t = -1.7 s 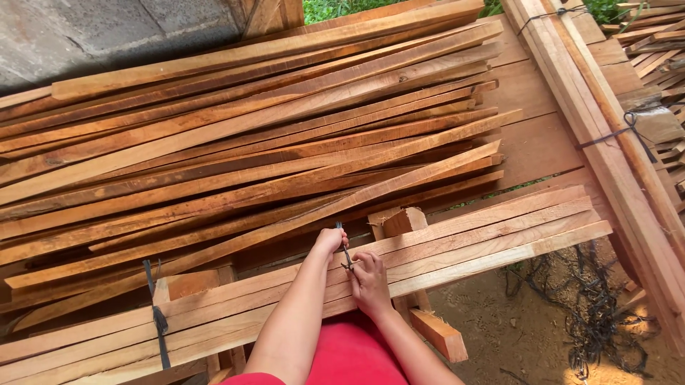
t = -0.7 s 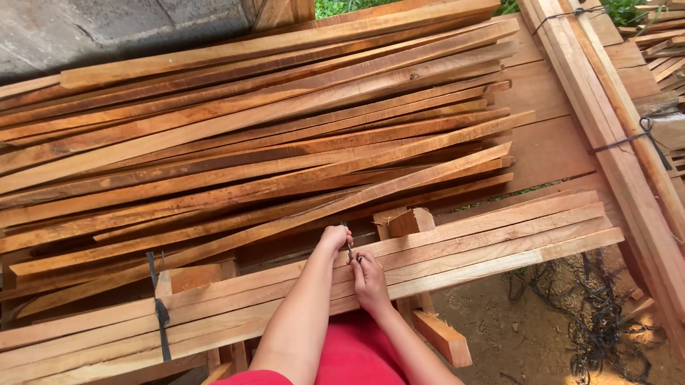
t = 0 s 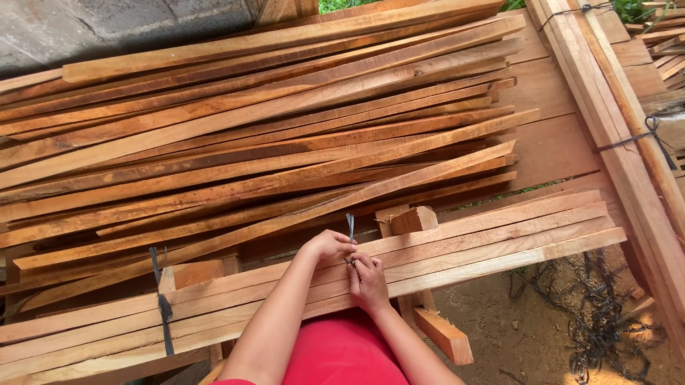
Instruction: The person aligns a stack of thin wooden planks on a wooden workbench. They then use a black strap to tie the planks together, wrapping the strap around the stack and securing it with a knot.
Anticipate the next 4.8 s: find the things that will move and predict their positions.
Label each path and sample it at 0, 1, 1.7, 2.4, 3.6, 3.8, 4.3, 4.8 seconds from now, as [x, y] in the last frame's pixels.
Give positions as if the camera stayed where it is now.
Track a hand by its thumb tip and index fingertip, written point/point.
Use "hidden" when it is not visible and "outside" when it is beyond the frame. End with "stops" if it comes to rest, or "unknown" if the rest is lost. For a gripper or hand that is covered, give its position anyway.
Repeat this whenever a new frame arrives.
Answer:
left hand: [357, 250]/[356, 246] [357, 250]/[354, 247] [356, 231]/[360, 242] [358, 237]/[361, 245] [351, 225]/[358, 234] [349, 222]/[356, 231] [351, 225]/[354, 237] [343, 234]/[342, 241]
right hand: [348, 265]/[349, 272] [347, 265]/[350, 272] [347, 264]/[349, 272] [358, 238]/[354, 253] [351, 262]/[349, 274] [351, 267]/[350, 270] [355, 231]/[346, 234] [351, 234]/[351, 239]

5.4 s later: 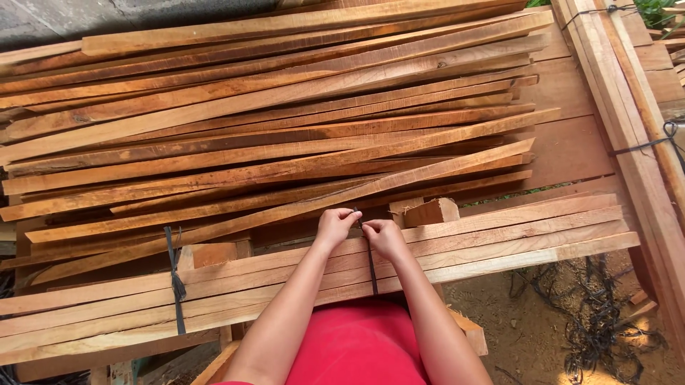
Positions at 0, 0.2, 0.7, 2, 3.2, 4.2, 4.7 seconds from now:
black tying strap: [369, 250] [370, 254] [370, 251] [370, 249] [370, 255] [371, 252] [367, 231]
left hand: [358, 216]/[357, 215] [369, 213]/[370, 214] [358, 232]/[364, 228] [362, 232]/[364, 229] [365, 234]/[364, 230] [362, 227]/[363, 228] [366, 216]/[362, 217]
right hand: [364, 229]/[362, 226] [366, 228]/[362, 229] [366, 229]/[365, 225] [368, 232]/[365, 226] [369, 240]/[367, 240] [367, 232]/[363, 230] [366, 238]/[363, 237]

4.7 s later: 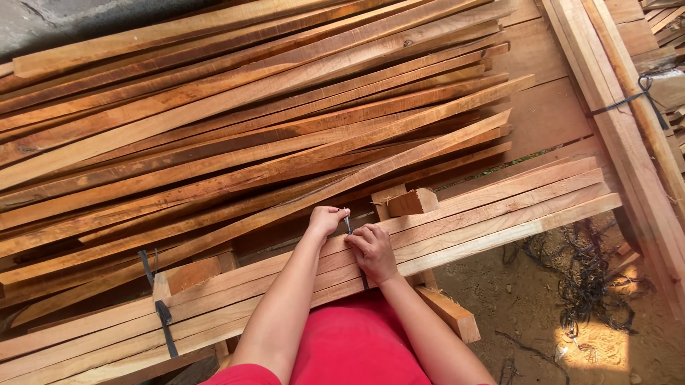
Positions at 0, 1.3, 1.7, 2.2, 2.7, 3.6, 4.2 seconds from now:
black tying strap: [350, 231] [350, 254] [348, 249] [352, 252] [349, 250] [340, 264] [340, 264]
left hand: [350, 213]/[346, 214] [345, 235]/[347, 231] [343, 231]/[344, 225] [343, 234]/[347, 230] [345, 232]/[346, 229] [295, 277]/[272, 256] [315, 292]/[274, 265]
right hand: [349, 240]/[345, 240] [339, 214]/[342, 222] [337, 209]/[338, 222] [337, 214]/[339, 223] [336, 211]/[341, 222] [347, 245]/[355, 227] [346, 241]/[354, 224]

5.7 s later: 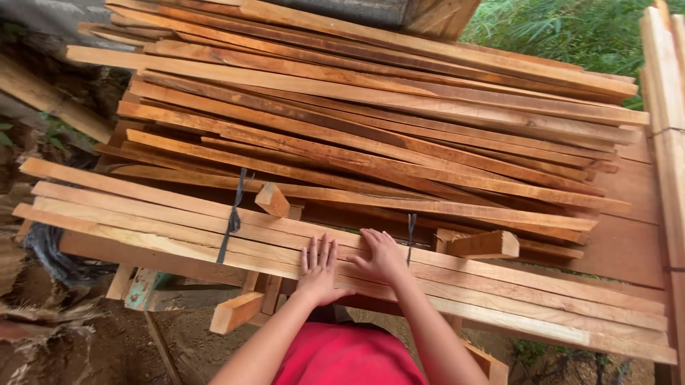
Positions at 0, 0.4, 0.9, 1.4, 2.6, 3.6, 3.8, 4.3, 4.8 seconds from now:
bundle of thin wooden planks: [362, 267] [361, 268] [361, 269] [366, 259] [367, 260] [367, 251] [363, 254] [351, 252] [358, 252]
left hand: [353, 293]/[333, 242] [350, 285]/[333, 241] [307, 263]/[317, 274] [295, 265]/[333, 257] [332, 271]/[329, 233] [322, 250]/[332, 276] [305, 239]/[309, 253] [291, 229]/[312, 224] [305, 229]/[325, 234]
right hand: [353, 260]/[362, 231] [347, 249]/[361, 244] [343, 253]/[363, 242] [354, 272]/[371, 237] [361, 277]/[376, 246] [342, 223]/[349, 244] [331, 225]/[341, 246] [314, 224]/[318, 243] [337, 224]/[346, 241]

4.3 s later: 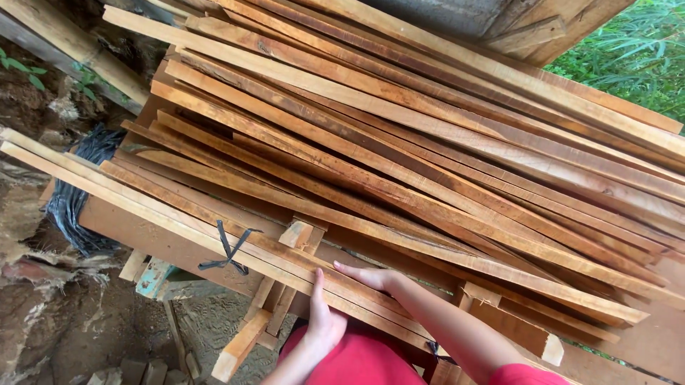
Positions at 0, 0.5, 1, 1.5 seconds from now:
bundle of thin wooden planks: [372, 305] [381, 307] [383, 322] [376, 328]
left hand: [315, 273]/[337, 265] [330, 279]/[349, 277] [331, 294]/[350, 287] [323, 306]/[340, 296]
right hand: [339, 264]/[338, 275] [364, 271]/[369, 282] [368, 286]/[376, 289] [362, 293]/[374, 290]

